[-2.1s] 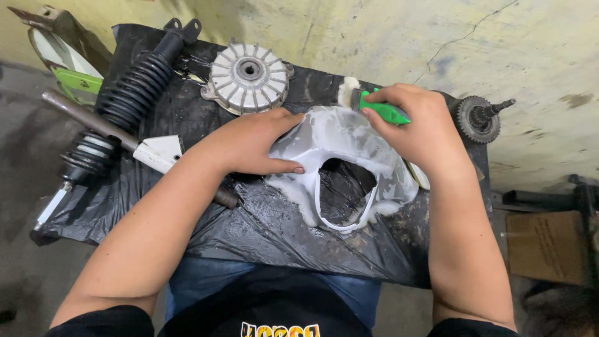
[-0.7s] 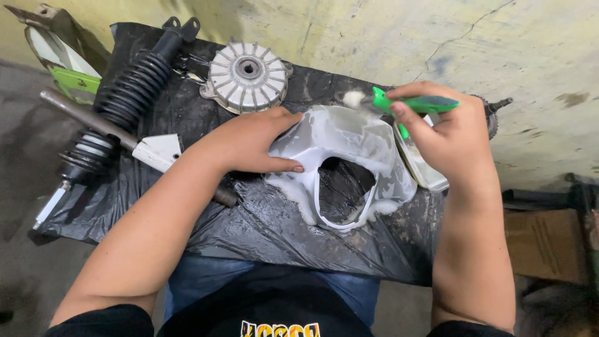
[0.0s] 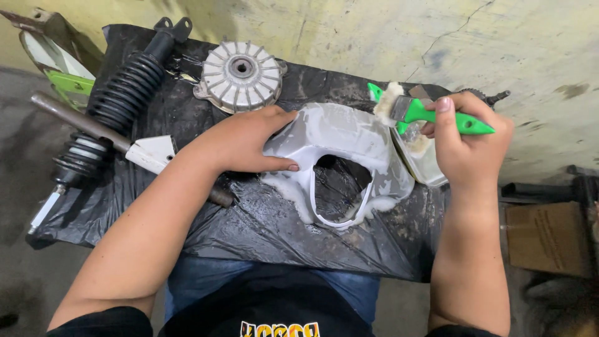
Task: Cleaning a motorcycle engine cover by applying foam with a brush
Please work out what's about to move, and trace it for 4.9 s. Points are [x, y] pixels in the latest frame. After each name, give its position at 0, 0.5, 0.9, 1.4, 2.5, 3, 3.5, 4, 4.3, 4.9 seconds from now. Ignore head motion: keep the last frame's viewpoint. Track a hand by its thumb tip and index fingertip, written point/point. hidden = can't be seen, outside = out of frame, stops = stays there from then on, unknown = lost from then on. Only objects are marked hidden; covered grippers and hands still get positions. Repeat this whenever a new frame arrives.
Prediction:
green-handled paintbrush: [429, 113] [397, 106] [423, 123] [436, 129] [446, 154] [447, 142] [446, 156] [442, 138] [445, 142] [442, 145]
left hand: [294, 169]/[297, 113] [294, 169]/[298, 113] [294, 170]/[297, 114] [294, 165]/[297, 114] [299, 168]/[309, 117] [298, 167]/[307, 115] stops
right hand: [445, 97]/[431, 109] [394, 116]/[395, 111] [448, 97]/[428, 117] [473, 100]/[443, 120] [470, 117]/[445, 147] [472, 118]/[446, 139] [472, 124]/[447, 151] [475, 116]/[446, 136] [481, 116]/[449, 139] [461, 124]/[443, 140]

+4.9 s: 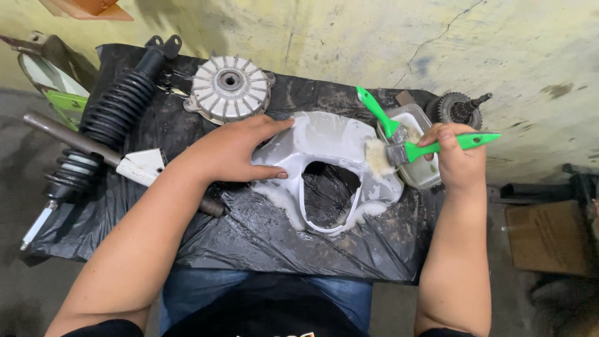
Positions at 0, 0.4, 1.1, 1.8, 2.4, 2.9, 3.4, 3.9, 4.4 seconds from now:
right hand: [443, 127]/[428, 143] [443, 118]/[423, 144] [434, 120]/[420, 147] [443, 118]/[424, 146] [449, 119]/[422, 145] [438, 122]/[412, 144] [445, 114]/[419, 136] [450, 116]/[419, 144] [446, 118]/[416, 148]

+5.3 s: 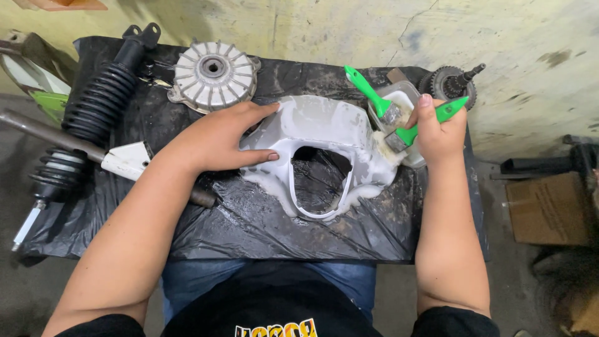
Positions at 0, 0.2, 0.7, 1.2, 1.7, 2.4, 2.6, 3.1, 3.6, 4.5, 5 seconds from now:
green-handled paintbrush: [421, 126] [404, 122] [414, 120] [415, 118] [411, 122] [431, 113] [411, 108] [395, 106] [416, 105] [424, 118] [429, 116]
left hand: [274, 157]/[276, 106] [275, 157]/[275, 107] [273, 156]/[275, 108] [274, 157]/[275, 108] [274, 156]/[275, 108] [274, 159]/[277, 106] [275, 156]/[277, 108] [282, 158]/[286, 124] [314, 153]/[318, 106] [318, 150]/[327, 107] [337, 140]/[355, 110]
right hand: [426, 95]/[408, 127] [399, 97]/[391, 121] [421, 95]/[404, 121] [421, 91]/[405, 115] [419, 98]/[407, 124] [452, 95]/[421, 107] [427, 100]/[404, 101] [413, 95]/[388, 103] [428, 93]/[409, 97] [444, 99]/[417, 112] [449, 99]/[421, 111]

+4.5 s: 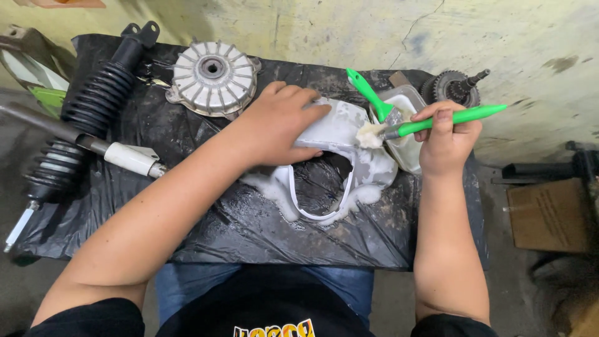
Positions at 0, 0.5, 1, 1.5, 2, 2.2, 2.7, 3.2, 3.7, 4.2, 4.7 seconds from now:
green-handled paintbrush: [426, 124] [431, 122] [432, 121] [417, 137] [409, 131] [420, 126] [412, 115] [410, 119] [420, 125] [425, 119] [420, 128]
left hand: [317, 155]/[327, 111] [336, 144]/[355, 114] [331, 156]/[348, 108] [303, 139]/[309, 98] [295, 140]/[300, 103] [296, 139]/[300, 102] stops
right hand: [447, 105]/[419, 117] [452, 105]/[423, 117] [454, 106]/[426, 116] [426, 116]/[405, 133] [421, 109]/[398, 126] [434, 103]/[413, 119] [416, 98]/[402, 109] [421, 100]/[403, 113] [430, 99]/[405, 122] [429, 97]/[412, 119] [420, 102]/[413, 127]

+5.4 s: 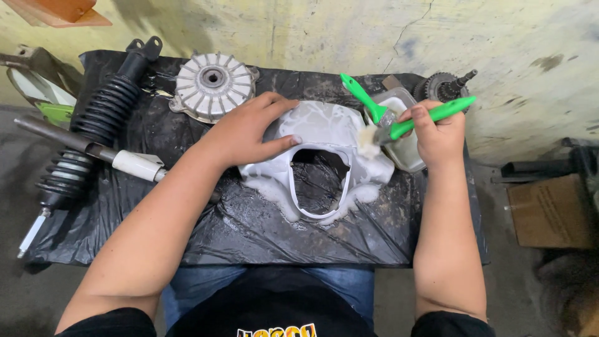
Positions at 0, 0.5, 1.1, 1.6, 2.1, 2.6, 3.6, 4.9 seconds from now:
green-handled paintbrush: [414, 124] [407, 132] [400, 139] [380, 154] [372, 158] [399, 142] [394, 138] [387, 140]
right hand: [414, 104]/[403, 119] [401, 114]/[398, 129] [387, 121]/[389, 133] [360, 147]/[371, 147] [356, 147]/[364, 150] [403, 127]/[389, 129] [397, 122]/[395, 134] [389, 121]/[382, 137]

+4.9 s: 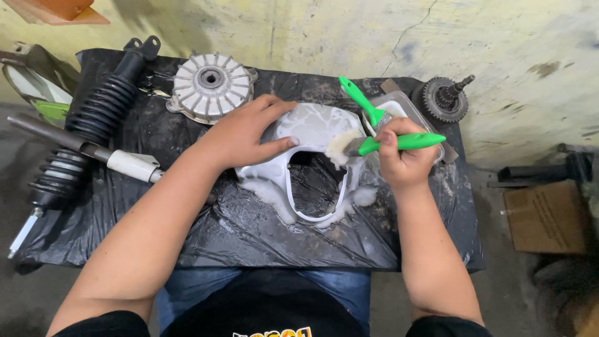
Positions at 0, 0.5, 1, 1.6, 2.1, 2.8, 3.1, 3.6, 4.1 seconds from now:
green-handled paintbrush: [384, 144] [401, 129] [380, 141] [408, 131] [388, 117] [389, 118] [409, 125] [397, 123] [377, 127]
left hand: [293, 143]/[297, 106] [293, 143]/[297, 106] [292, 143]/[296, 106] [292, 143]/[296, 106] [292, 142]/[297, 105] [292, 143]/[298, 105] [293, 143]/[297, 106] [292, 143]/[297, 106] [287, 130]/[294, 104]
right hand: [386, 125]/[379, 141] [412, 110]/[404, 124] [384, 122]/[377, 136] [419, 107]/[414, 129] [397, 104]/[385, 114] [396, 106]/[385, 112] [419, 102]/[402, 121] [411, 101]/[392, 118] [386, 106]/[374, 121]

